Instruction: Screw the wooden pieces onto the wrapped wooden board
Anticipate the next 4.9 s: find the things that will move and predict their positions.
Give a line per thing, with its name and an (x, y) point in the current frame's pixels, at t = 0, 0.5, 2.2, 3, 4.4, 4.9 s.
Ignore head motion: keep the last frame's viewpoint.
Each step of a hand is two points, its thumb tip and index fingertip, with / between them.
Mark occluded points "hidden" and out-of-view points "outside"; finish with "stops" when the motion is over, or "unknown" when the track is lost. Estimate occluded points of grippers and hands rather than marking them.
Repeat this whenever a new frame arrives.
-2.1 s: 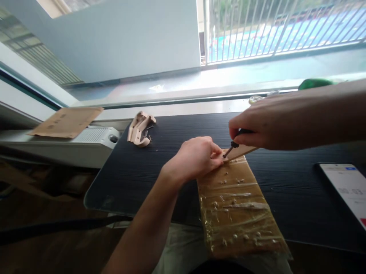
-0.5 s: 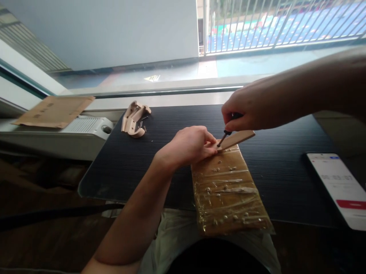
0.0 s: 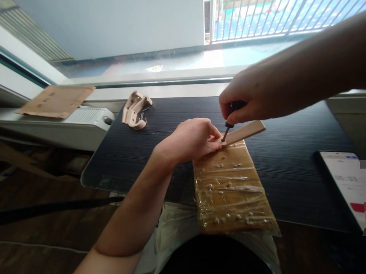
black-handled screwdriver: (230, 124) hidden (235, 122) (250, 118) hidden hidden
left hand: (221, 145)/(216, 152) (220, 145)/(219, 148) (220, 144)/(218, 149) (203, 158)/(206, 127) (221, 144)/(212, 155) (221, 145)/(211, 154)

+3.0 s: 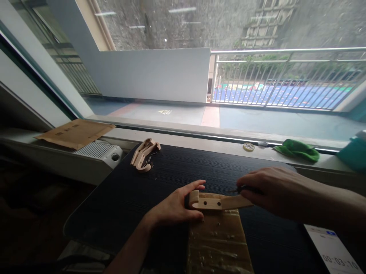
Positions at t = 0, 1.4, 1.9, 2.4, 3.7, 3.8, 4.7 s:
black-handled screwdriver: (240, 190) hidden hidden (226, 195) (223, 179) (223, 178) (226, 177)
curved wooden piece with two screws: (220, 202) (226, 208) (228, 208) (228, 208) (224, 190) stops
left hand: (202, 219)/(205, 185) (218, 206)/(210, 215) (218, 207)/(209, 215) (218, 206)/(209, 216) (216, 191)/(211, 197) stops

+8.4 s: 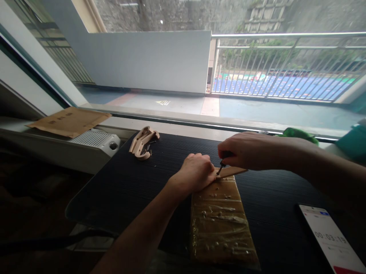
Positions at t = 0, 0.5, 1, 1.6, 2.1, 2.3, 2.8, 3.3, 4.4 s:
black-handled screwdriver: (223, 162) (223, 161) (221, 161) (234, 158) (229, 155) (223, 159) (220, 162) stops
right hand: (226, 160)/(228, 163) (224, 158)/(225, 157) (219, 156)/(225, 159) (234, 150)/(240, 155) (228, 148)/(235, 154) (222, 150)/(229, 154) (218, 154)/(224, 158) (219, 155)/(224, 158) (217, 154)/(222, 156)

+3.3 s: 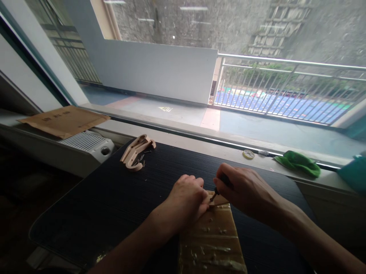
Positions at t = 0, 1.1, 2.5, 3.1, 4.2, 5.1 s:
right hand: (218, 181)/(223, 185) (215, 179)/(220, 181) (223, 192)/(218, 189) (219, 191)/(215, 186) (214, 187)/(217, 184) (220, 191)/(215, 182)

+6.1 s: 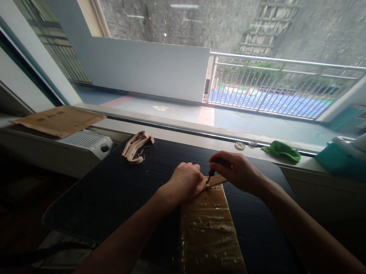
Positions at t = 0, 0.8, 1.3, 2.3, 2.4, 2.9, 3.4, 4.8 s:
right hand: (211, 168)/(210, 166) (210, 166)/(212, 166) (217, 166)/(213, 169) (211, 165)/(215, 168) (212, 166)/(215, 169) (211, 169)/(215, 173) (215, 170)/(215, 174) (213, 173)/(211, 175)

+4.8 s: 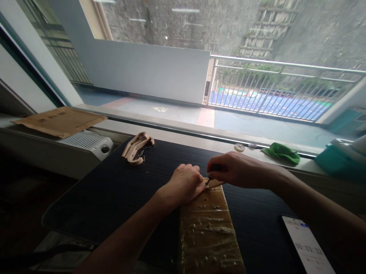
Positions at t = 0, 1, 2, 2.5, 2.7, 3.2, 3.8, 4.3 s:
black-handled screwdriver: (211, 175) (210, 173) (213, 172) (215, 169) (213, 173) (218, 168) (227, 172) (240, 201)
plastic-wrapped wooden board: (208, 228) (208, 228) (208, 228) (208, 228) (208, 228) (208, 228) (209, 236) (181, 196)
left hand: (204, 184)/(197, 190) (204, 184)/(197, 190) (204, 184)/(197, 190) (205, 184)/(198, 189) (204, 185)/(197, 190) (207, 185)/(207, 180) (191, 195)/(194, 191) (204, 181)/(213, 166)
right hand: (213, 174)/(211, 176) (208, 169)/(213, 171) (213, 167)/(212, 165) (212, 159)/(218, 165) (214, 169)/(213, 168) (215, 155)/(224, 164) (241, 177)/(236, 173) (254, 216)/(246, 205)

